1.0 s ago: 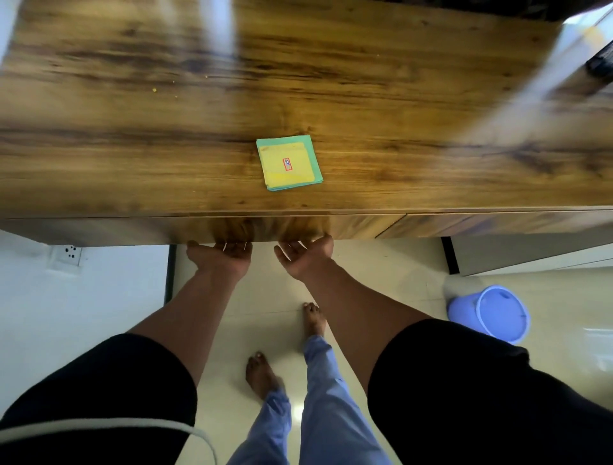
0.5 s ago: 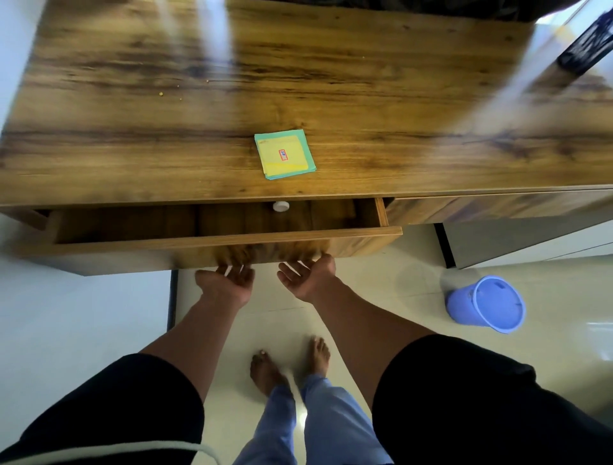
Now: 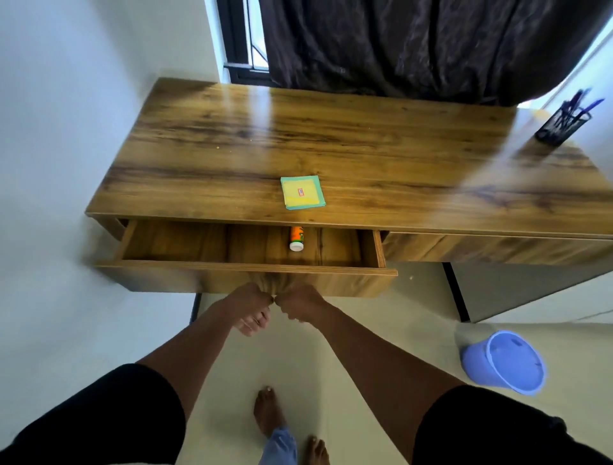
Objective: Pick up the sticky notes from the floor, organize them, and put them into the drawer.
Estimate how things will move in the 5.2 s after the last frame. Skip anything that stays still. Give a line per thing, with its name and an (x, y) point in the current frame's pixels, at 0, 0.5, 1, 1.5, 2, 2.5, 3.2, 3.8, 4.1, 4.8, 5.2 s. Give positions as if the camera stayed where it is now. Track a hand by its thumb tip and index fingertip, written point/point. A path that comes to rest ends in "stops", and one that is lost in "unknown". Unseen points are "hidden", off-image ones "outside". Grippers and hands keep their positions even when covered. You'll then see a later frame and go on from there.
yellow and green sticky note stack: (303, 192) (303, 192) (303, 192) (303, 192) (303, 192) (303, 192) (301, 191) (291, 195) (280, 208) (281, 240) (254, 286)
wooden desk drawer: (247, 257) (243, 248) (240, 261) (235, 276) (233, 285) (232, 286) (249, 308) stops
left hand: (266, 305)/(266, 320) (278, 280)/(273, 265) (278, 299)/(272, 293) (274, 342)/(268, 331) (267, 376)/(258, 361) (273, 368)/(258, 358) (288, 193)/(276, 191) (276, 193)/(264, 212) (275, 198)/(259, 211) (271, 247)/(263, 243) (244, 290)/(235, 283)
right hand: (278, 298)/(280, 302) (301, 270)/(303, 259) (295, 294)/(314, 287) (299, 343)/(312, 326) (301, 378)/(313, 361) (299, 364)/(307, 357) (316, 186)/(328, 186) (290, 194)/(310, 184) (279, 209)/(298, 196) (286, 247)/(311, 234) (262, 292)/(276, 272)

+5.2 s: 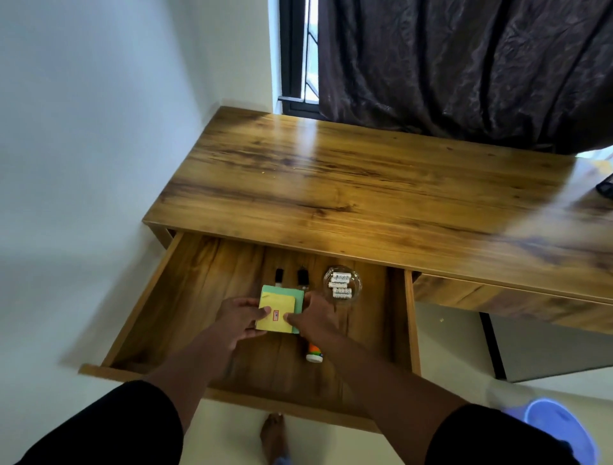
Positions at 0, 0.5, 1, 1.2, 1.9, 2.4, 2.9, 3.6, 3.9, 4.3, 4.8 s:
yellow and green sticky note stack: (280, 310) (265, 317) (264, 318) (264, 318) (264, 337) (264, 337) (264, 337) (264, 337) hidden hidden hidden
wooden desk drawer: (263, 336) (263, 336) (263, 336) (263, 336) (263, 323) (265, 316) (272, 298) (278, 279) (279, 278) (280, 276) (276, 271)
left hand: (270, 312)/(262, 304) (256, 320)/(245, 314) (256, 318)/(245, 311) (255, 313)/(245, 299) (279, 406)/(272, 396) (271, 406)/(275, 385) (283, 353)/(284, 336) (299, 296)/(302, 232) (300, 287)/(307, 229) (299, 270)/(307, 229) (301, 255)/(303, 235)
right hand: (287, 316)/(302, 299) (271, 322)/(291, 302) (271, 323)/(289, 302) (273, 317)/(290, 296) (279, 397)/(294, 393) (296, 409)/(296, 393) (308, 358)/(307, 340) (310, 297)/(323, 237) (307, 287)/(323, 238) (317, 275)/(322, 241) (321, 266)/(323, 240)

